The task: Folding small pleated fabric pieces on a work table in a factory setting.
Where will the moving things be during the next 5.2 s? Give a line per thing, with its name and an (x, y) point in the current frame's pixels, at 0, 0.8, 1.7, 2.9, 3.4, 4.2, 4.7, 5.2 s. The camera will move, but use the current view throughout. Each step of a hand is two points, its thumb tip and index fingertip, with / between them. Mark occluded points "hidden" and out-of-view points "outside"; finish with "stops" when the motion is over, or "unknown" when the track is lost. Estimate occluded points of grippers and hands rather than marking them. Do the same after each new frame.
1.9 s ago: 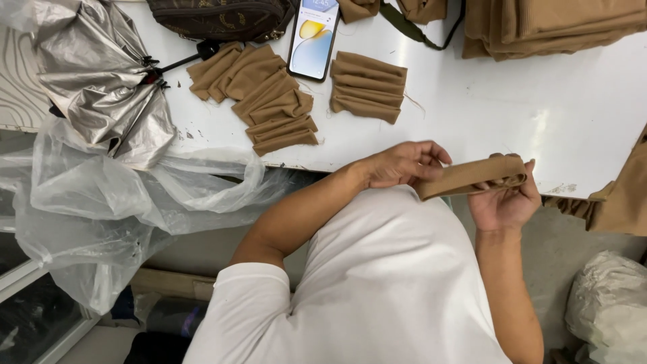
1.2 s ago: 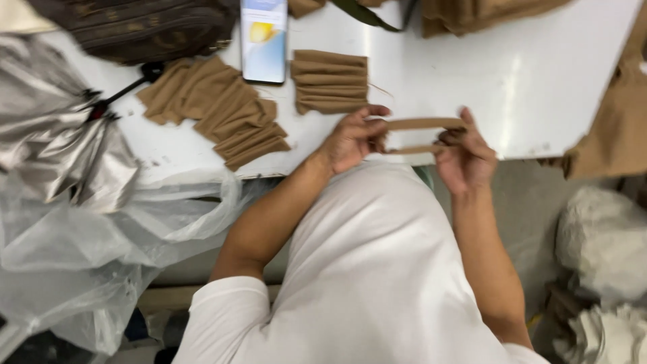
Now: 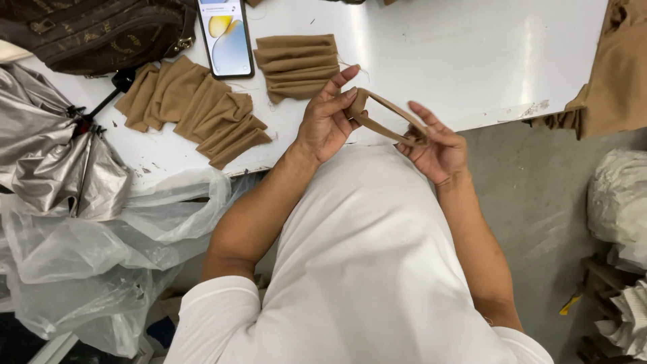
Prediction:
tan fabric cuff: (388, 115) (377, 132) (379, 130) (253, 157) (241, 155) (246, 154) (244, 148) (271, 159)
tan fabric cuff: (241, 149) (241, 149) (241, 149) (241, 149) (241, 149) (241, 149) (238, 142) (268, 153)
left hand: (353, 95)/(355, 71) (354, 136)/(352, 122) (352, 134)/(356, 119) (226, 169)/(217, 166) (220, 168)/(210, 164) (223, 173)/(211, 166) (224, 166)/(221, 166) (246, 177)/(242, 177)
right hand: (427, 132)/(410, 105) (399, 137)/(401, 126) (402, 133)/(404, 121) (278, 143)/(278, 136) (262, 144)/(263, 124) (270, 140)/(270, 128) (266, 139)/(264, 125) (301, 146)/(299, 135)

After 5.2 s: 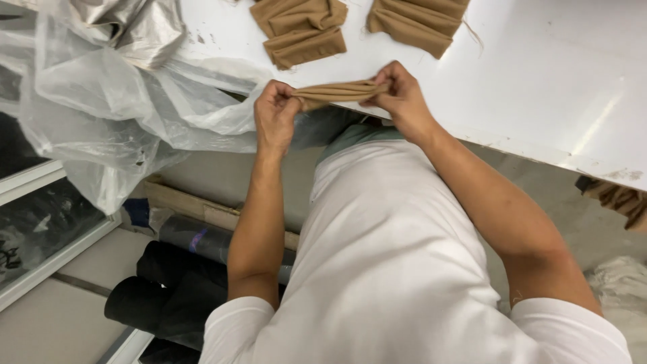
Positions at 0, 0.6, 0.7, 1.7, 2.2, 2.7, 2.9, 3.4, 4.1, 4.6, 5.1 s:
tan fabric cuff: (336, 95) (435, 135) (435, 138) (418, 137) (383, 149) (331, 85) (312, 72) (316, 81) (312, 66) stops
tan fabric cuff: (336, 87) (452, 119) (455, 121) (441, 122) (400, 136) (340, 79) (310, 62) (341, 58) stops
left hand: (301, 101)/(297, 98) (406, 129)/(398, 126) (406, 133)/(398, 130) (402, 122)/(398, 102) (358, 144)/(358, 114) (303, 89)/(300, 69) (286, 81)/(274, 60) (284, 95)/(274, 79) (365, 45)/(366, 19) (369, 38)/(373, 25) (390, 14)/outside
right hand: (373, 97)/(378, 84) (476, 139)/(483, 143) (479, 141)/(485, 145) (464, 146)/(467, 131) (432, 159)/(425, 137) (362, 90)/(365, 69) (342, 68)/(345, 43) (343, 75)/(348, 52) (436, 61)/(458, 48) (451, 62)/(463, 50) (466, 54)/(495, 37)

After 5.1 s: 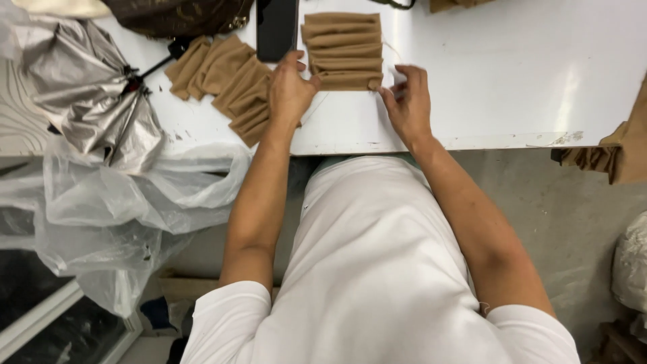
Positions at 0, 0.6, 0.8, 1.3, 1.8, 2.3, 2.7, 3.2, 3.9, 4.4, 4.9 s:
tan fabric cuff: hidden hidden hidden (479, 88) (489, 113) (512, 123) (504, 149) (539, 157) (508, 114) (488, 117) (492, 143)
left hand: (317, 75)/(303, 54) outside outside (480, 86)/(486, 43) (484, 73)/(476, 114) (504, 84)/(499, 103) (487, 133)/(502, 122) (506, 157)/(525, 122) (490, 99)/(488, 63) (478, 92)/(468, 83) (462, 126)/(461, 111)
right hand: (382, 87)/(399, 68) (504, 171)/(514, 169) (500, 160)/(504, 160) (479, 147)/(472, 107) (536, 146)/(533, 105) (558, 151)/(551, 119) (521, 152)/(500, 159) (568, 161)/(564, 151) (538, 131)/(526, 114) (511, 127)/(504, 119) (540, 142)/(537, 120)

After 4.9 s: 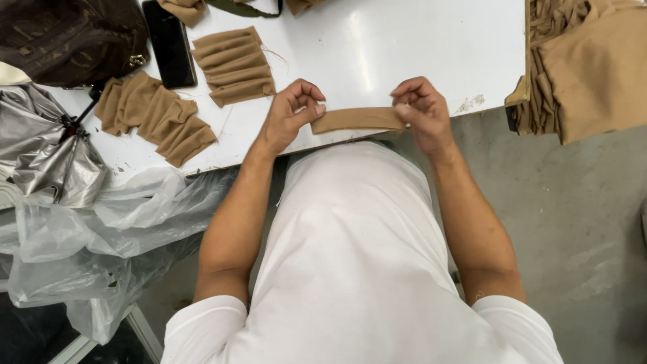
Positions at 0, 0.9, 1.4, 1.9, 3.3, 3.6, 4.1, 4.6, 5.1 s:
tan fabric cuff: (192, 149) (192, 149) (192, 149) (192, 149) (186, 141) (182, 145) (261, 130) (268, 123) (267, 125)
tan fabric cuff: (359, 119) (344, 112) (338, 139) (288, 143) (189, 147) (182, 149) (262, 137) (269, 130) (268, 133)
left hand: (323, 109)/(321, 95) (324, 117)/(320, 101) (297, 125)/(299, 126) (251, 143)/(244, 128) (172, 163)/(162, 152) (164, 169)/(158, 159) (240, 141)/(241, 138) (248, 136)/(242, 136) (243, 137)/(238, 138)
right hand: (400, 110)/(398, 89) (368, 113)/(369, 99) (379, 129)/(380, 129) (323, 141)/(319, 124) (209, 129)/(201, 123) (206, 138)/(199, 133) (277, 124)/(283, 120) (292, 119)/(298, 123) (293, 124)/(297, 119)

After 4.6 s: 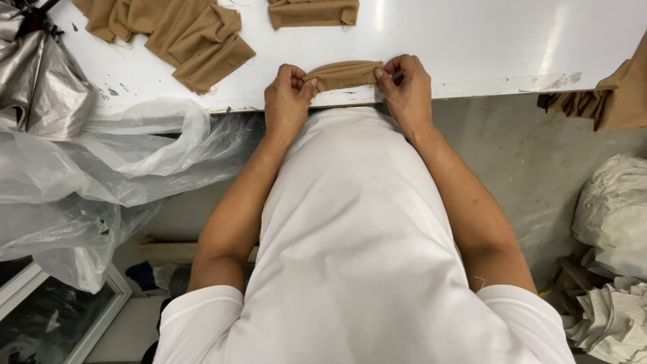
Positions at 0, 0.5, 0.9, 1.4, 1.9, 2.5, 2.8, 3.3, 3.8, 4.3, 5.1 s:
tan fabric cuff: (344, 69) (342, 72) (343, 73) (347, 65) (265, 97) (530, 106) (595, 164) (530, 85) (490, 35) (484, 37) (484, 37)
tan fabric cuff: (344, 79) (342, 81) (346, 86) (347, 73) (256, 149) outside outside (607, 112) (549, 53) (537, 58) (499, 71)
left hand: (313, 81)/(303, 80) (308, 83)/(302, 83) (309, 95)/(307, 94) (313, 72)/(305, 68) (215, 122)/(190, 98) (499, 126)/(523, 130) (591, 175)/(580, 179) (507, 79)/(515, 62) (456, 38)/(443, 34) (450, 38)/(440, 44) (430, 63)/(422, 54)
right hand: (380, 71)/(386, 76) (374, 76)/(381, 70) (382, 89)/(387, 90) (376, 80)/(380, 67) (334, 110)/(312, 91) (547, 109)/(548, 126) (604, 180)/(591, 196) (546, 110)/(557, 102) (526, 63)/(536, 60) (517, 65)/(523, 71) (496, 73)/(497, 77)

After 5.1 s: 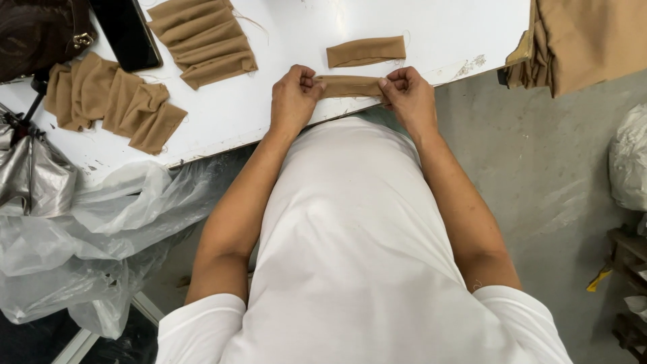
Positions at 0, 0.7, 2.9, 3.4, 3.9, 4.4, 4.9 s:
tan fabric cuff: (366, 51) (360, 55) (137, 126) stops
tan fabric cuff: (350, 86) (359, 66) (150, 134) stops
tan fabric cuff: hidden hidden hidden (320, 82) (336, 73) (344, 64) (334, 72)
left hand: (323, 85)/(315, 78) (332, 67)/(328, 56) outside (280, 58)/(288, 66) (304, 77)/(303, 70) (331, 72)/(329, 71) (327, 77)/(322, 73)
right hand: (381, 80)/(388, 82) (384, 65)/(395, 51) (399, 110)/(399, 107) (320, 82)/(331, 59) (371, 95)/(386, 71) (339, 89)/(352, 86) (339, 79)/(346, 74)

